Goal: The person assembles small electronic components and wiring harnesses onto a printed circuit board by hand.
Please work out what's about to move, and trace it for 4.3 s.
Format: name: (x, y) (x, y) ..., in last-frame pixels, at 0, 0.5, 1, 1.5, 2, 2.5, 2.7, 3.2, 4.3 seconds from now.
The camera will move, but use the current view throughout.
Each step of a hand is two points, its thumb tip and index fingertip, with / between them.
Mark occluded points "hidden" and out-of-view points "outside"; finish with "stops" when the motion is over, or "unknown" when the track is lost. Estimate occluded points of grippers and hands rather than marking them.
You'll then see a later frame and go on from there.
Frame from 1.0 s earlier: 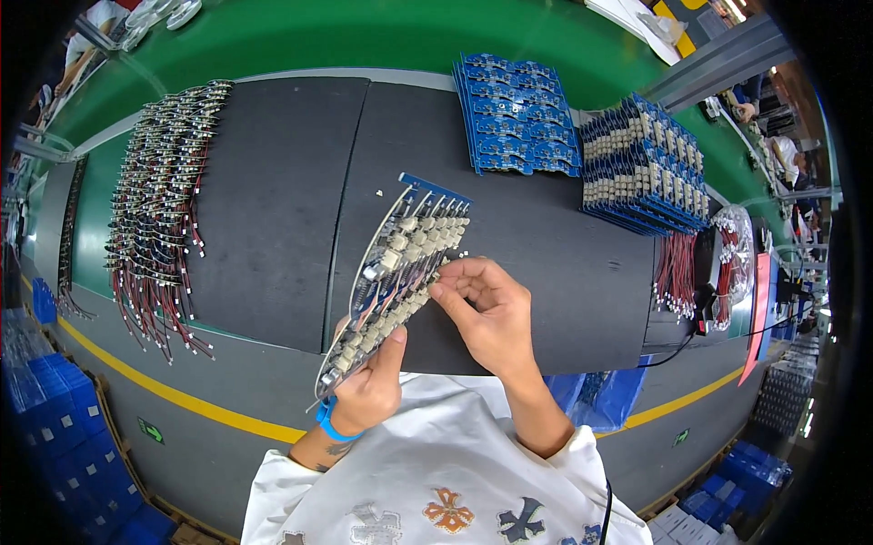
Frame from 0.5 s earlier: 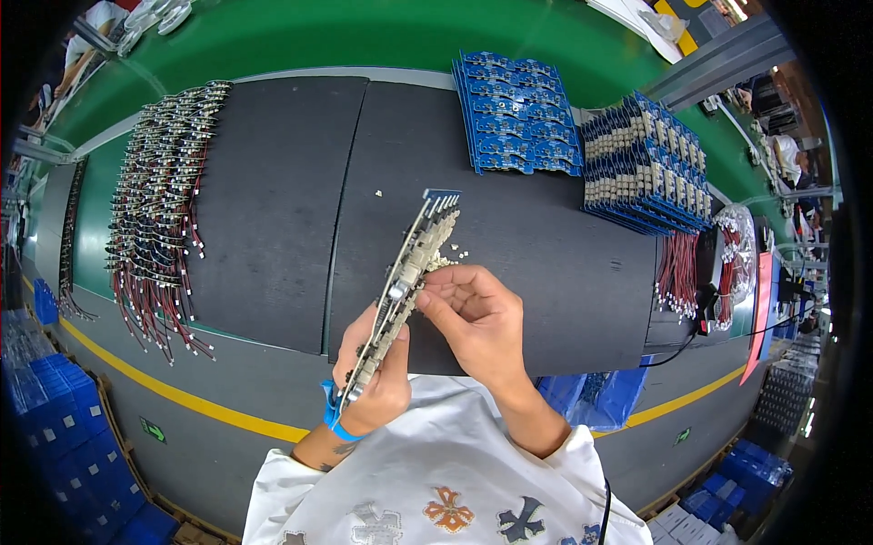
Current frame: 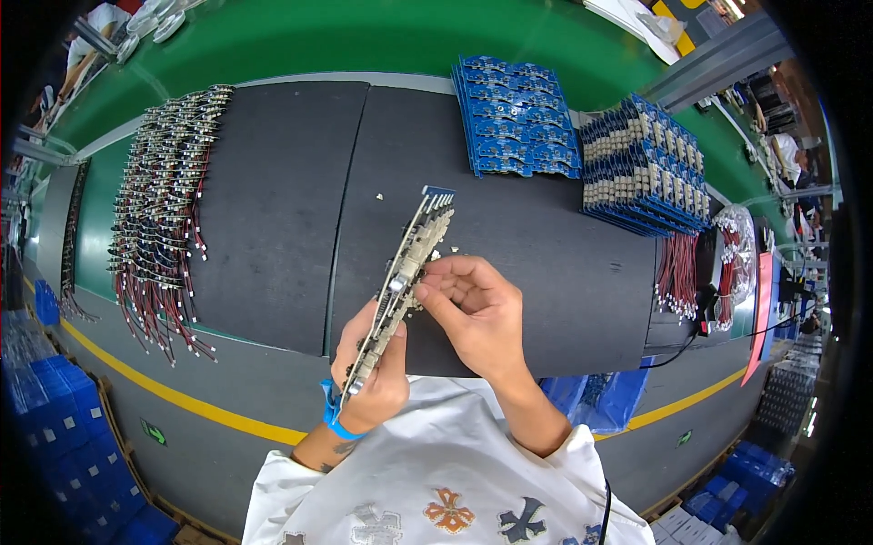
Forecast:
blue circuit board panel with white connectors: (400, 287) (397, 281) (401, 277) (399, 272) (400, 272) (390, 267) (384, 258) (316, 263) (414, 296)
left hand: (397, 326)/(381, 296) (397, 325)/(382, 292) (396, 321)/(384, 287) (396, 318)/(383, 285) (396, 320)/(386, 289) (393, 316)/(382, 281) (400, 318)/(376, 274) (336, 323)/(293, 264) (400, 330)/(395, 293)
right hand: (423, 291)/(430, 270) (423, 300)/(430, 278) (416, 297)/(423, 275) (430, 295)/(440, 276) (419, 313)/(420, 291) (422, 301)/(429, 281) (443, 280)/(455, 253) (530, 288)/(537, 264) (405, 341)/(416, 300)

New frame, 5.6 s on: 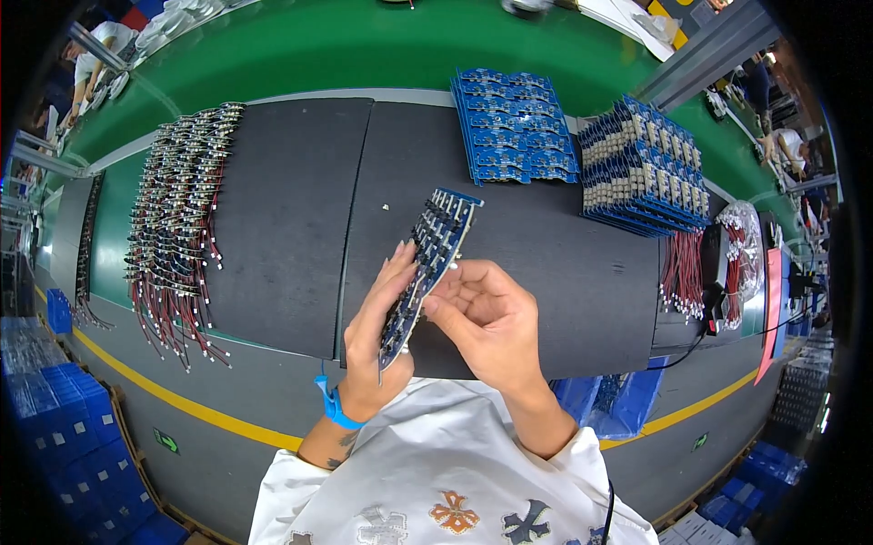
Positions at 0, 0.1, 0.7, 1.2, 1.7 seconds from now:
left hand: (403, 302)/(414, 269) (400, 301)/(407, 266) (416, 314)/(410, 267) (404, 309)/(405, 267) (401, 308)/(405, 267)
right hand: (429, 304)/(437, 271) (431, 303)/(438, 273) (424, 332)/(431, 281) stops

